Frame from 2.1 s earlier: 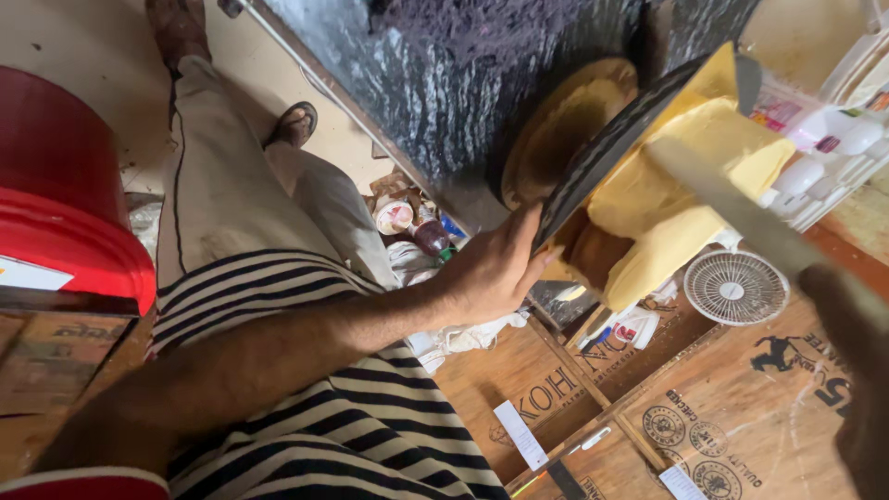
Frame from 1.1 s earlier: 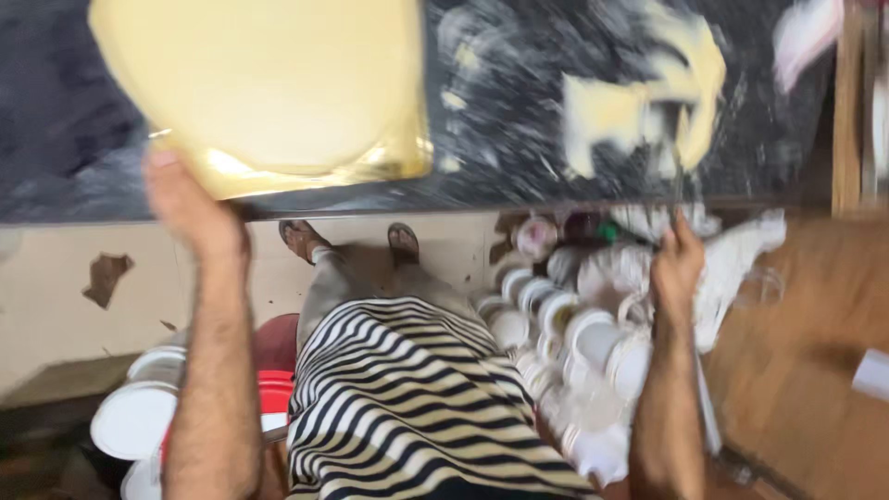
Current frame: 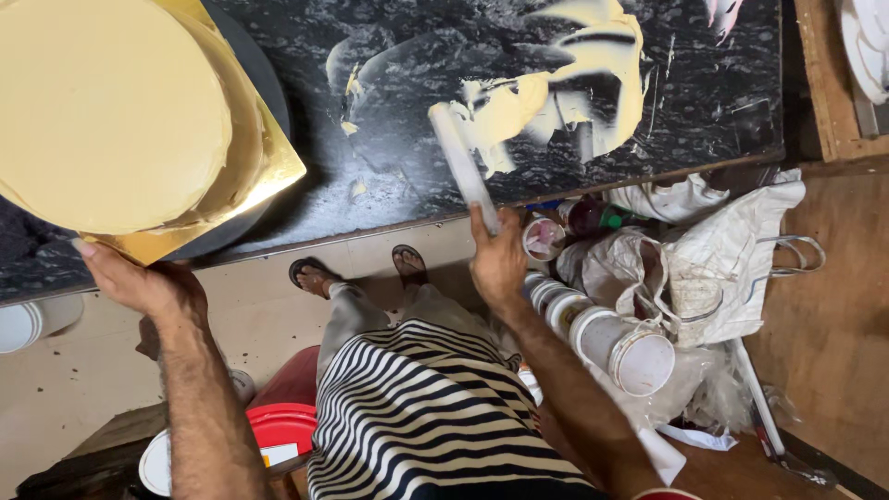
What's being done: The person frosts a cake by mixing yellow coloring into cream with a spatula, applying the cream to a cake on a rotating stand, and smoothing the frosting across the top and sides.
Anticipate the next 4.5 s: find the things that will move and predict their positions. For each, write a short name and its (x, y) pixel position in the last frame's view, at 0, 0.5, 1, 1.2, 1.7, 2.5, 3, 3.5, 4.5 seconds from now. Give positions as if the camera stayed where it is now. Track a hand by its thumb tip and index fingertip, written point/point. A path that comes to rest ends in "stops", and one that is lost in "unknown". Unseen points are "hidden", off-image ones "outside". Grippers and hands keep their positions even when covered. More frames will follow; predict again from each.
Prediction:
yellow frosted cake on gold board: (118, 118) (127, 137) (222, 124) (190, 176) (154, 193) (167, 188) (150, 174) (102, 158) (182, 115)
round black cake turntable: (257, 125) (240, 203) (220, 219) (149, 172) (143, 174) (173, 192) (150, 178) (100, 193) (214, 213)
blue-handled icing spatula: (467, 174) (549, 147) (545, 237) (399, 139) (217, 151) (207, 146) (207, 176) (260, 263) (356, 219)
left hand: (76, 252)/(92, 214) (64, 238)/(85, 210) (137, 196)/(168, 178) (137, 197)/(181, 190) (138, 190)/(172, 187) (197, 240)/(195, 215) (182, 229)/(175, 200) (47, 178)/(54, 163) (48, 174)/(89, 166)
right hand: (499, 231)/(491, 200) (572, 185)/(575, 158) (568, 304)/(561, 258) (455, 241)/(416, 173) (195, 156)/(155, 129) (207, 192)/(184, 187) (199, 221)/(186, 219) (277, 273)/(245, 258) (370, 249)/(367, 202)

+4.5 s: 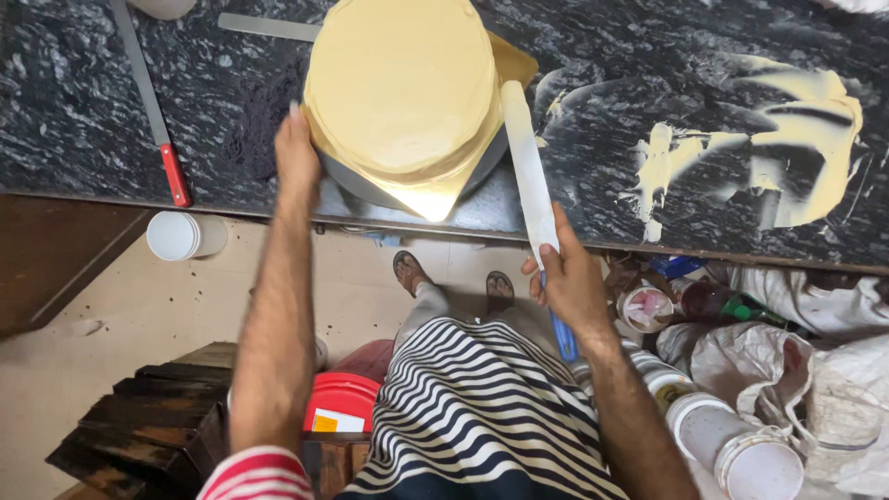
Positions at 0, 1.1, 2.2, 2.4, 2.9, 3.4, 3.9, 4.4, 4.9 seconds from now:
yellow frosted cake on gold board: (403, 90) (430, 100) (425, 88) (418, 91) (430, 90) (433, 83) (443, 81) (435, 85) (434, 84)
round black cake turntable: (396, 181) (431, 192) (396, 188) (407, 191) (381, 177) (424, 181) (437, 186) (414, 187) (416, 187)
blue-handled icing spatula: (538, 215) (656, 192) (473, 133) (482, 101) (449, 141) (458, 130) (477, 143) (497, 143) (483, 146)
left hand: (296, 114)/(320, 116) (372, 219)/(358, 179) (381, 217)/(362, 178) (397, 241)/(385, 192) (413, 243)/(402, 188) (407, 240)/(396, 193) (404, 232)/(411, 202) (276, 122)/(313, 115) (292, 153)/(359, 161)
right hand: (543, 248)/(553, 201) (627, 277)/(641, 235) (515, 190)/(495, 151) (516, 178)/(501, 138) (498, 200)/(481, 159) (504, 197)/(489, 153) (514, 197)/(493, 155) (521, 198)/(501, 157) (517, 216)/(506, 173)

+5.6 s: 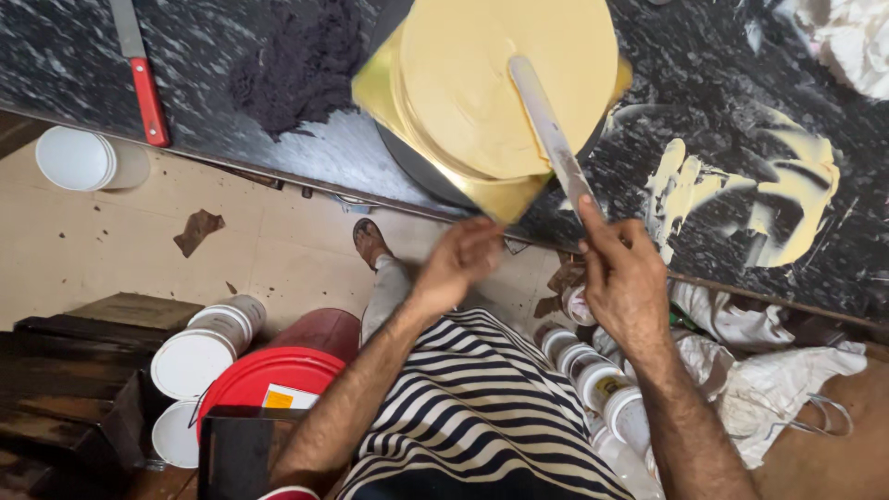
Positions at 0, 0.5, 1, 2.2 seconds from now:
round black cake turntable: (438, 174) (439, 178) (444, 175) (413, 155)
blue-handled icing spatula: (564, 164) (553, 164) (549, 168) (511, 124)
left hand: (465, 234)/(459, 211) (476, 246)/(459, 194) (499, 275)/(504, 226) (407, 199)/(387, 146)
right hand: (586, 243)/(585, 199) (573, 246)/(571, 200) (567, 250)/(567, 203) (538, 188)/(534, 142)

